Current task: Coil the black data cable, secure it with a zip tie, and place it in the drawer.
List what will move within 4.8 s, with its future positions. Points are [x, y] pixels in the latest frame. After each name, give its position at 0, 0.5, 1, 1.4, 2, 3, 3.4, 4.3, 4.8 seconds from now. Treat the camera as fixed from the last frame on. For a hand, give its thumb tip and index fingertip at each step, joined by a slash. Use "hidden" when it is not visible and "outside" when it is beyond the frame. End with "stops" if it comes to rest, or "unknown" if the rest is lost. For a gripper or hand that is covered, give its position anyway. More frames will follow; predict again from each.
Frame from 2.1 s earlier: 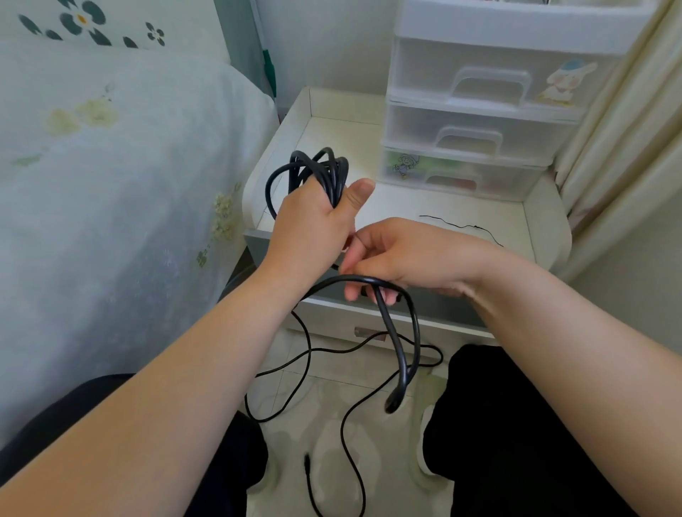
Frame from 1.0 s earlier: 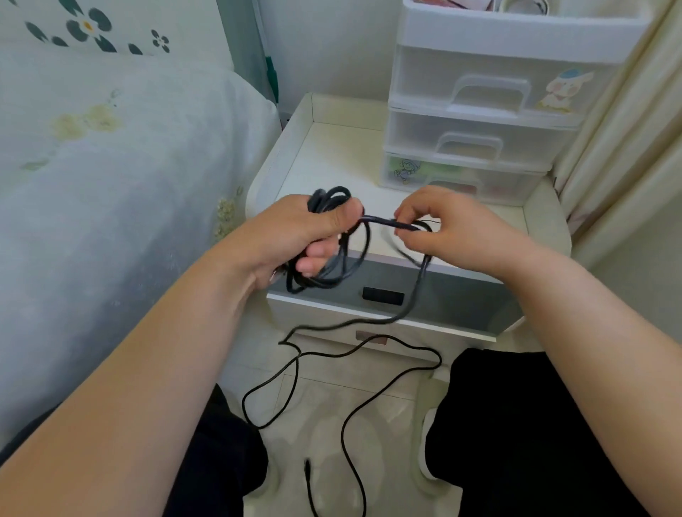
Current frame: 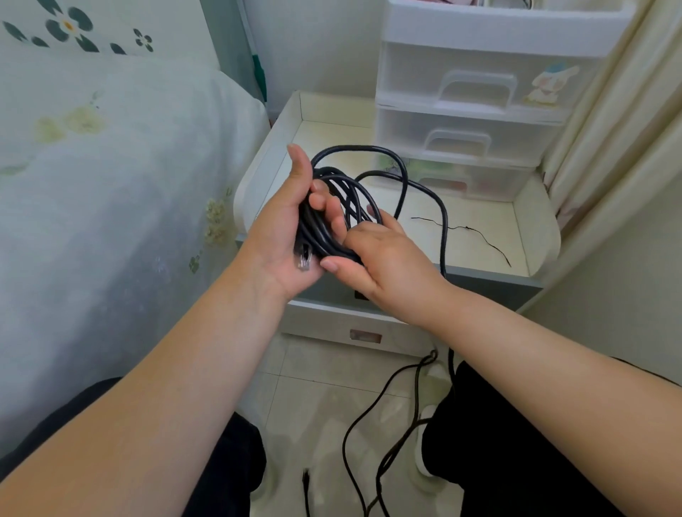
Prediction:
black data cable: [341, 208] [362, 231] [358, 225] [304, 172] [317, 188] [297, 212] [300, 221] [345, 240] [364, 238]
left hand: [295, 141]/[316, 188] [347, 163]/[341, 207] [341, 175]/[315, 203] [254, 142]/[234, 177] [264, 144]/[252, 171] [275, 134]/[278, 175] [288, 161]/[293, 189] [345, 180]/[370, 232] [394, 278]/[357, 277]
right hand: [324, 253]/[342, 260] [398, 182]/[397, 160] [380, 218]/[394, 236] [388, 206]/[378, 207] [350, 258]/[357, 289] [325, 220]/[302, 259] [315, 253]/[325, 245] [319, 200]/[366, 218] [365, 179]/[393, 215]

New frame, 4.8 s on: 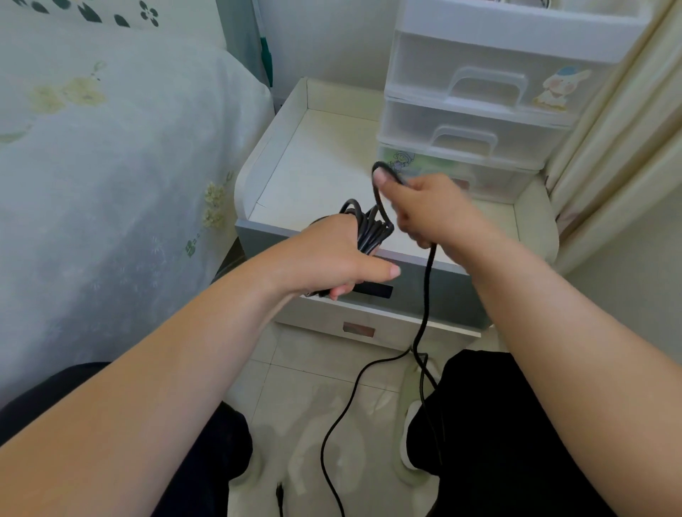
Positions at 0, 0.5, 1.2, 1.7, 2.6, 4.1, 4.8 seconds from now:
black data cable: [367, 229] [348, 255] [344, 234] [328, 233] [306, 176] [338, 192] [359, 237]
left hand: [395, 271]/[357, 268] [385, 223]/[342, 264] [317, 143]/[323, 211] [350, 175]/[321, 229] [220, 86]/[265, 137] [381, 199]/[351, 244] [360, 182]/[336, 220]
right hand: [372, 170]/[398, 209] [418, 183]/[424, 195] [369, 194]/[362, 181] [409, 115]/[401, 143] [346, 213]/[336, 233] [365, 202]/[368, 197] [379, 178]/[374, 190]

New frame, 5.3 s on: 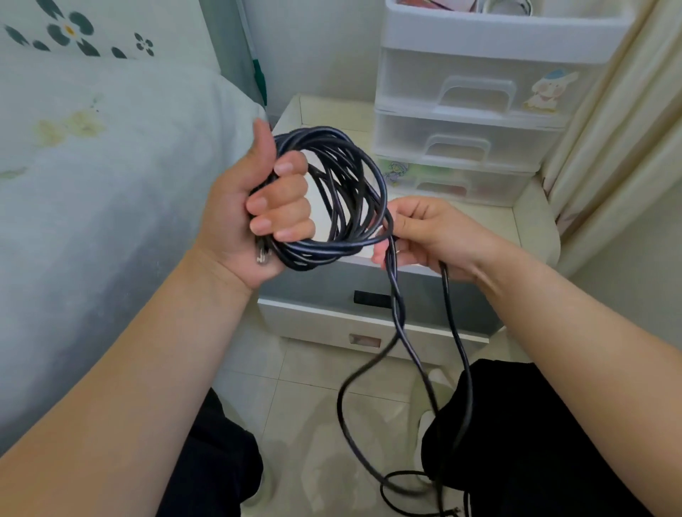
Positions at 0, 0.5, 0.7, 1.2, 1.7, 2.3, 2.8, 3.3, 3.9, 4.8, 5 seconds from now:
black data cable: [341, 197] [261, 171] [306, 208] [305, 245] [330, 222] [284, 208] [228, 141] [313, 191] [338, 240] [274, 247] [255, 246]
left hand: [267, 123]/[287, 171] [181, 114]/[207, 150] [257, 133]/[267, 178] [297, 171]/[290, 222] [277, 137]/[289, 192] [196, 134]/[233, 170] [260, 112]/[282, 172] [351, 186]/[330, 227] [382, 233]/[372, 283] [292, 207]/[283, 224] [257, 197]/[257, 207]
right hand: [375, 220]/[366, 229] [388, 254]/[367, 272] [372, 227]/[348, 226] [397, 183]/[343, 205] [359, 230]/[354, 219] [311, 278]/[296, 264] [312, 251]/[287, 261] [335, 267]/[337, 264] [355, 235]/[355, 247] [419, 173]/[420, 193] [414, 184]/[395, 210]

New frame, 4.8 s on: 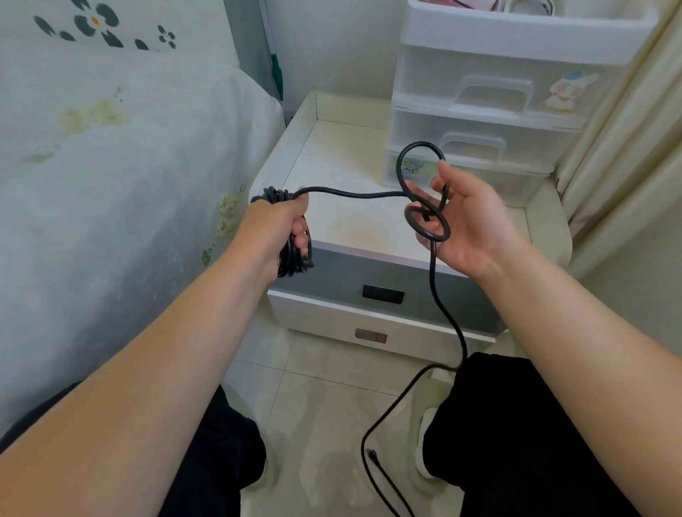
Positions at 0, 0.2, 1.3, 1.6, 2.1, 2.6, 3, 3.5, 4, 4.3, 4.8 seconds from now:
black data cable: [290, 237] [271, 235] [334, 244] [329, 248] [318, 259] [310, 269] [314, 237] [317, 209] [308, 208] [284, 195] [243, 136]
left hand: [308, 198]/[299, 215] [274, 187]/[274, 197] [360, 226]/[313, 250] [315, 212]/[294, 240] [335, 218]/[308, 245] [339, 244]/[296, 263] [298, 190]/[282, 227] [282, 149]/[284, 188] [265, 143]/[269, 170] [245, 128]/[257, 163] [282, 121]/[294, 168]
right hand: [434, 169]/[435, 189] [429, 179]/[409, 205] [409, 150]/[405, 177] [390, 187]/[402, 233] [340, 213]/[334, 187] [351, 233]/[387, 245] [428, 243]/[426, 256] [385, 298]/[388, 313] [331, 298]/[315, 290] [336, 295]/[324, 284] [334, 247]/[309, 234]

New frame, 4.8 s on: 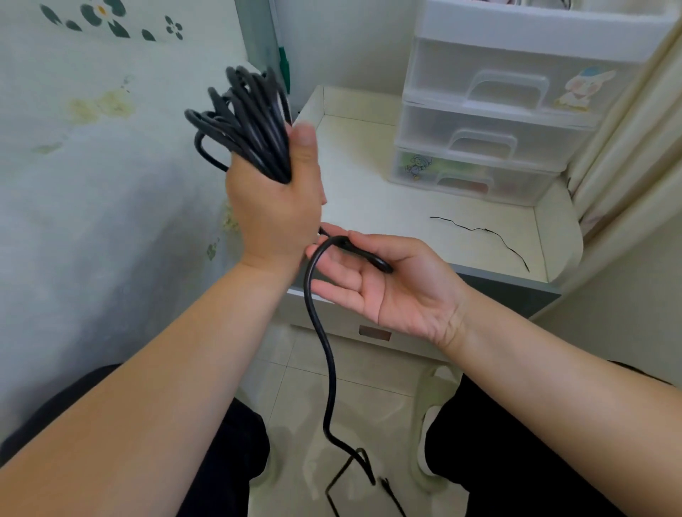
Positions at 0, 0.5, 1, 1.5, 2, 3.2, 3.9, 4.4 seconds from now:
black data cable: [256, 128] [288, 144] [318, 160] [353, 234] [373, 278] [353, 221] [346, 215] [318, 181]
left hand: [297, 113]/[306, 162] [344, 151]/[325, 193] [364, 170]/[333, 200] [369, 162]/[359, 241] [370, 173]/[381, 243] [371, 276]/[363, 247] [362, 211]/[339, 225] [346, 218]/[332, 211]
right hand: [346, 243]/[320, 230] [347, 234]/[322, 252] [333, 287]/[324, 265] [351, 267]/[357, 255] [360, 253]/[383, 243] [363, 255]/[408, 273] [389, 228]/[400, 257] [400, 170]/[365, 208]

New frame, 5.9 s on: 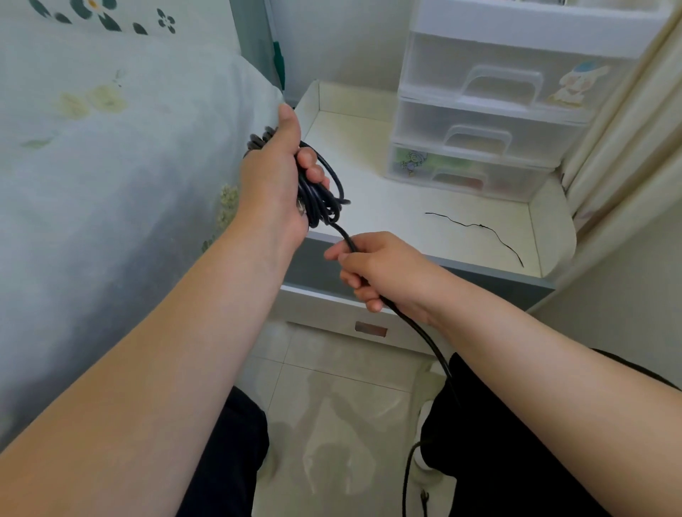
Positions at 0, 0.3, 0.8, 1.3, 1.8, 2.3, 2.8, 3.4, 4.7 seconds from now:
black data cable: [311, 192] [292, 134] [327, 160] [384, 225] [390, 228] [353, 187] [308, 184] [311, 182] [330, 198]
left hand: [291, 105]/[301, 146] [331, 105]/[339, 165] [380, 163]/[350, 195] [434, 261]/[397, 251] [369, 141]/[390, 238] [304, 118]/[327, 153] [288, 104]/[330, 175] [349, 164]/[353, 203] [254, 122]/[293, 160]
right hand: [347, 260]/[326, 258] [344, 269]/[329, 267] [386, 238]/[362, 222] [408, 184]/[394, 187] [411, 164]/[406, 182] [370, 232]/[374, 248] [335, 265]/[319, 268] [369, 239]/[351, 220] [365, 230]/[359, 246]

